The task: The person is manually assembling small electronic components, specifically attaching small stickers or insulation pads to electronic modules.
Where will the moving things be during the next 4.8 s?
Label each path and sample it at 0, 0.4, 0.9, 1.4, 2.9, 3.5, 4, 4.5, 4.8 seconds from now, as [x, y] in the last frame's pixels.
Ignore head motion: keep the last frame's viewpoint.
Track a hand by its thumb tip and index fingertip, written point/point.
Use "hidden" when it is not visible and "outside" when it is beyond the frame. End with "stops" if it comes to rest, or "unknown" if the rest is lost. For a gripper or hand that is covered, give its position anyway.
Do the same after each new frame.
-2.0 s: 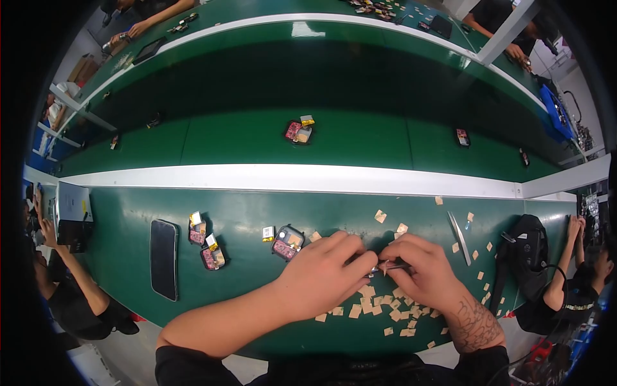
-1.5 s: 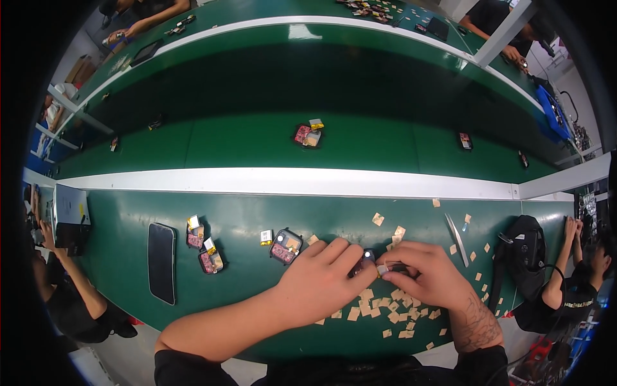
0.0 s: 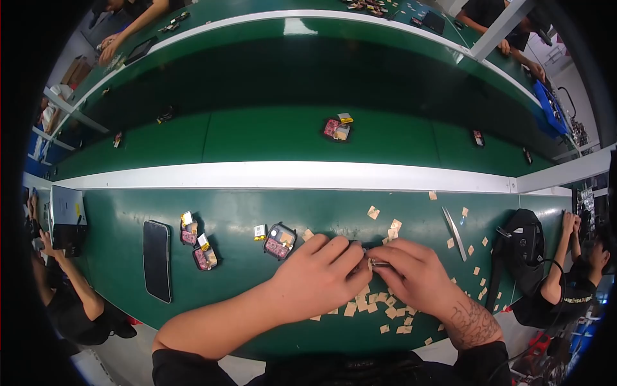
black watch module with battery: [364, 254] [369, 262] [363, 264] [362, 266] [367, 186] [396, 156] [419, 129] stops
black watch module with battery: [337, 128] [337, 128] [337, 128] [337, 128] [337, 128] [413, 135] [420, 189] [373, 264] [349, 260]
metal tweezers: [384, 263] [387, 261] [390, 261] [390, 262] hidden hidden hidden [373, 256] hidden
left hand: [345, 278]/[354, 271] [354, 277]/[359, 260] [359, 276]/[362, 253] [362, 276]/[363, 249] [342, 185]/[343, 163] [381, 146]/[401, 116] [381, 194]/[414, 147] [342, 271]/[365, 224] [348, 278]/[375, 242]
right hand: [377, 270]/[371, 252] [375, 268]/[371, 252] [376, 264]/[371, 250] [376, 262]/[369, 251] [386, 240]/[380, 230] [383, 239]/[385, 224] [387, 241]/[390, 218] [385, 260]/[382, 251] [381, 268]/[376, 261]

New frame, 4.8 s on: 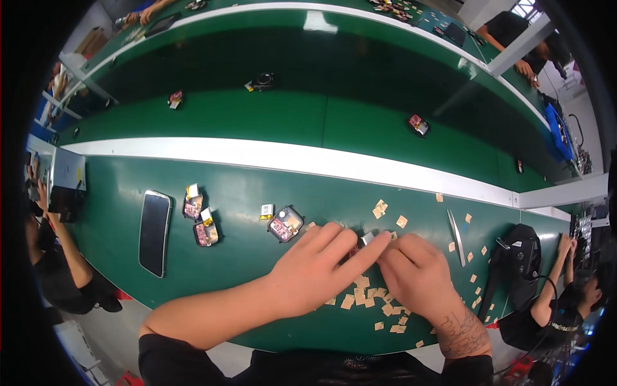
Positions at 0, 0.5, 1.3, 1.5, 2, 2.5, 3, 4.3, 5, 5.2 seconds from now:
black watch module with battery: [361, 246] [364, 247] [369, 258] [372, 256] [360, 260] [361, 264] [358, 261] [366, 258] [362, 260] [360, 260]
metal tweezers: hidden hidden hidden [397, 263] [401, 262] [406, 264] [393, 275] [394, 275] [395, 270] [392, 268]
left hand: [351, 270]/[383, 235] [355, 271]/[381, 233] [353, 274]/[383, 225] [353, 277]/[385, 233] [351, 279]/[365, 262] [345, 279]/[361, 270] [345, 277]/[356, 270] [354, 280]/[367, 262] [359, 283]/[365, 263] [360, 283]/[365, 264]
right hand: [384, 263]/[381, 255] [379, 266]/[380, 258] [384, 253]/[391, 239] [377, 260]/[382, 238] [387, 272]/[381, 254] [389, 273]/[381, 256] [382, 273]/[376, 254] stops

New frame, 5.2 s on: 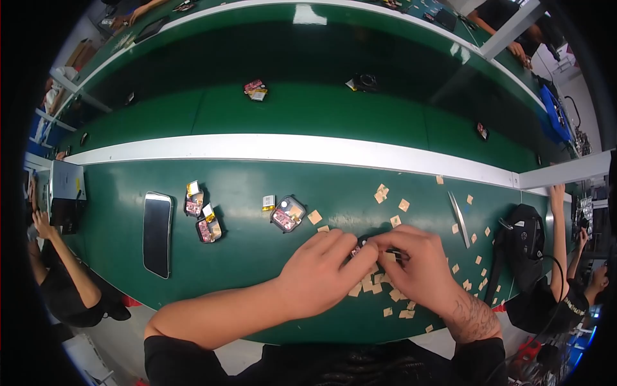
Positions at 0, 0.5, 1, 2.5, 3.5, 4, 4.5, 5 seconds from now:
black watch module with battery: [362, 247] [372, 252] [375, 254] [372, 261] [396, 219] [435, 174] [465, 133] [465, 133]
black watch module with battery: [363, 83] [363, 83] [363, 83] [363, 83] [363, 83] [415, 92] [387, 119] [347, 230]
metal tweezers: [395, 253] [391, 248] hidden hidden hidden hidden hidden [388, 240]
left hand: [365, 269]/[368, 250] [364, 270]/[367, 249] [360, 270]/[370, 246] [353, 280]/[374, 266] [363, 224]/[382, 209] [430, 113]/[430, 87] [418, 139]/[428, 121] [345, 247]/[356, 223]
right hand: [381, 255]/[374, 242] [377, 248]/[377, 236] [433, 234]/[425, 254] [428, 258]/[430, 268] [424, 209]/[422, 202] [395, 232]/[397, 230] [399, 214]/[394, 205] [385, 245]/[383, 237]

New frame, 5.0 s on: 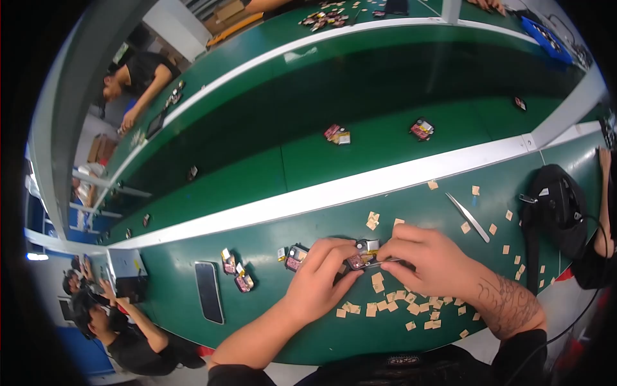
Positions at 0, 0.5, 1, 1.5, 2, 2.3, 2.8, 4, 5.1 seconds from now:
black watch module with battery: [360, 257] [374, 261] [374, 263] [368, 262] [372, 263] [369, 261] [372, 263] [370, 264] hidden
black watch module with battery: [336, 134] [336, 134] [336, 134] [336, 134] [336, 134] [336, 134] [336, 134] [336, 134] [427, 110]
metal tweezers: [388, 261] [391, 262] [394, 263] [398, 264] [409, 262] [398, 277] [403, 267] [405, 249] hidden
left hand: [356, 274]/[353, 253] [368, 281]/[374, 249] [368, 282]/[371, 250] [363, 287]/[371, 271] [360, 289]/[374, 269] [360, 290]/[371, 270] [367, 286]/[374, 265] [364, 275]/[365, 246] [414, 125]/[427, 94]
right hand: [385, 266]/[382, 259] [402, 270]/[390, 260] [389, 263]/[385, 247] [391, 265]/[377, 255] [400, 270]/[381, 256] [393, 275]/[377, 261] [391, 272]/[378, 256] [381, 263]/[385, 257] [390, 231]/[390, 225]

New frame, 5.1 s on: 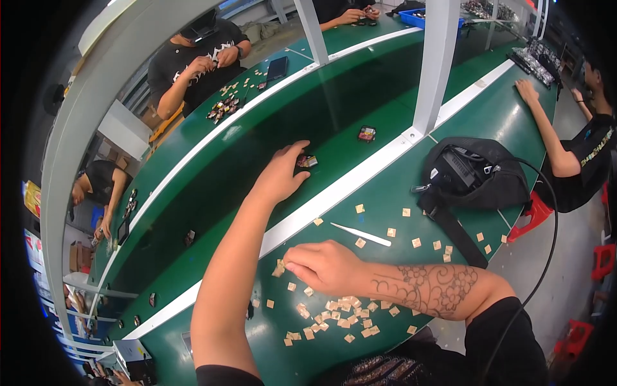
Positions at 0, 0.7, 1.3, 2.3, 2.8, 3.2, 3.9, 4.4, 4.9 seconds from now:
black watch module with battery: [305, 160] [272, 268] [329, 293] [324, 298] [332, 295] [331, 296] [335, 301] [330, 299] [329, 298]
metal tweezers: hidden [288, 263] [308, 299] [316, 308] [321, 299] [324, 292] [327, 300] [324, 291] [321, 304]
left hand: [307, 174]/[308, 144] [276, 280]/[263, 244] [307, 316]/[285, 292] [307, 318]/[289, 296] [310, 319]/[293, 296] [310, 319]/[294, 296] [307, 320]/[295, 301] [307, 322]/[305, 309] [309, 320]/[303, 310]
right hand: [292, 266]/[292, 262] [300, 267]/[288, 262] [327, 297]/[309, 294] [317, 312]/[303, 305] [329, 308]/[313, 304] [322, 299]/[314, 294] [317, 304]/[306, 299] [324, 298]/[303, 296] [319, 306]/[299, 300]

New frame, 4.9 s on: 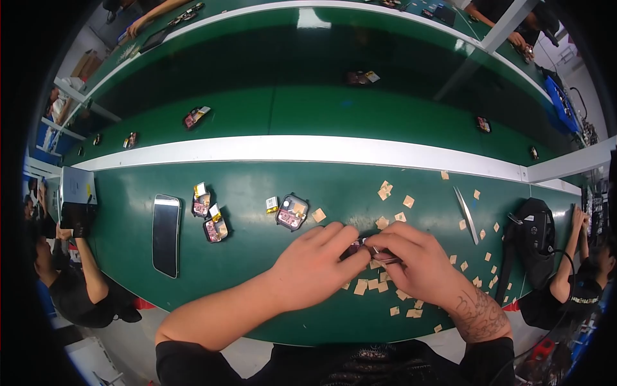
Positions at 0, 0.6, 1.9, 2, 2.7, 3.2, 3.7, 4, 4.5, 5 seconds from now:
black watch module with battery: [362, 247] [367, 240] [369, 240] [369, 240] [369, 252] [372, 249] [363, 247] [356, 241] [359, 220] [390, 93]
metal tweezers: [389, 260] [393, 257] [391, 258] [392, 258] [391, 252] [397, 265] [390, 247] [376, 246] [399, 232] hidden
left hand: [357, 268]/[362, 255] [360, 267]/[361, 251] [364, 267]/[367, 248] [364, 267]/[367, 248] [366, 266]/[361, 250] [369, 265]/[365, 245] [356, 268]/[365, 249] [347, 262]/[357, 246] [351, 222]/[355, 214] [391, 90]/[388, 70]
right hand: [380, 260]/[369, 241] [382, 257]/[371, 238] [385, 255]/[372, 239] [385, 255]/[372, 239] [378, 247]/[371, 237] [383, 256]/[376, 236] [379, 248]/[378, 231] [366, 246]/[371, 233] [383, 232]/[385, 216] [388, 220]/[387, 217]

